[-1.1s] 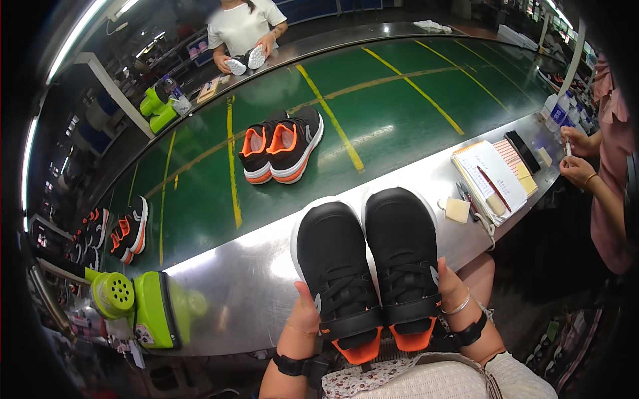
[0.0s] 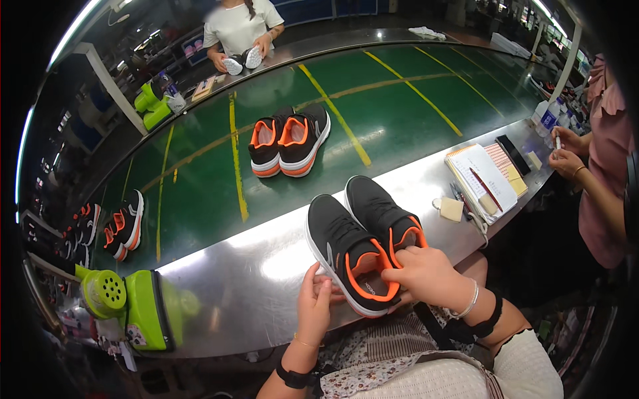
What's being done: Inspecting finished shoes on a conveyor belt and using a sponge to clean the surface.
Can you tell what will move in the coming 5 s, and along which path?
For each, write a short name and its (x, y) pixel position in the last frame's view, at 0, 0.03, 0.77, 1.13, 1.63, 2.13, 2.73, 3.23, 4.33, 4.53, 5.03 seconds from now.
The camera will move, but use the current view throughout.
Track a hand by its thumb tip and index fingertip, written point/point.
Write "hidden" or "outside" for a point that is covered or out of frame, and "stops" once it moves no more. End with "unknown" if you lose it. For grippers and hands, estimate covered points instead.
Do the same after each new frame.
black and orange sneaker: (349, 255) (351, 255) (410, 191) (364, 241) (280, 265) (132, 349) (109, 351) (125, 354) (353, 219) (392, 108) (391, 96)
black and orange sneaker: (384, 219) (385, 219) (371, 257) (400, 223) (351, 238) (351, 238) (351, 238) (351, 238) (378, 170) (432, 108) (442, 107)
left hand: (328, 282)/(321, 263) (326, 284)/(319, 266) (320, 295)/(322, 286) (307, 298)/(293, 264) (251, 295)/(253, 273) (132, 377)/(120, 359) (104, 365)/(99, 356) (123, 372)/(116, 352) (240, 249)/(250, 240) (237, 243)/(247, 235) (240, 256)/(251, 248)
right hand: (394, 307)/(393, 279) (396, 305)/(396, 276) (413, 280)/(414, 236) (390, 316)/(380, 267) (392, 215)/(389, 200) (381, 177)/(373, 169) (382, 175)/(374, 167) (377, 186)/(370, 173) (395, 249)/(393, 213) (425, 136)/(419, 109) (317, 159)/(310, 131)

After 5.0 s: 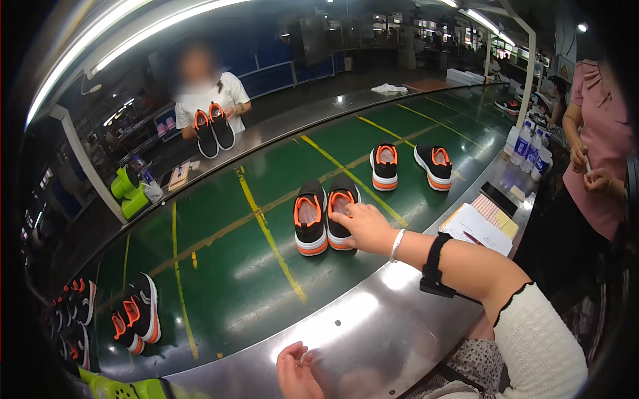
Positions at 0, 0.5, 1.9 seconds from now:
pair of black and orange sneakers: (326, 214) (333, 229) (362, 343)
left hand: (291, 357)/(300, 346) (280, 360)/(289, 350) (313, 384)/(309, 375)
right hand: (343, 245)/(331, 217) (319, 248)/(335, 237) outside

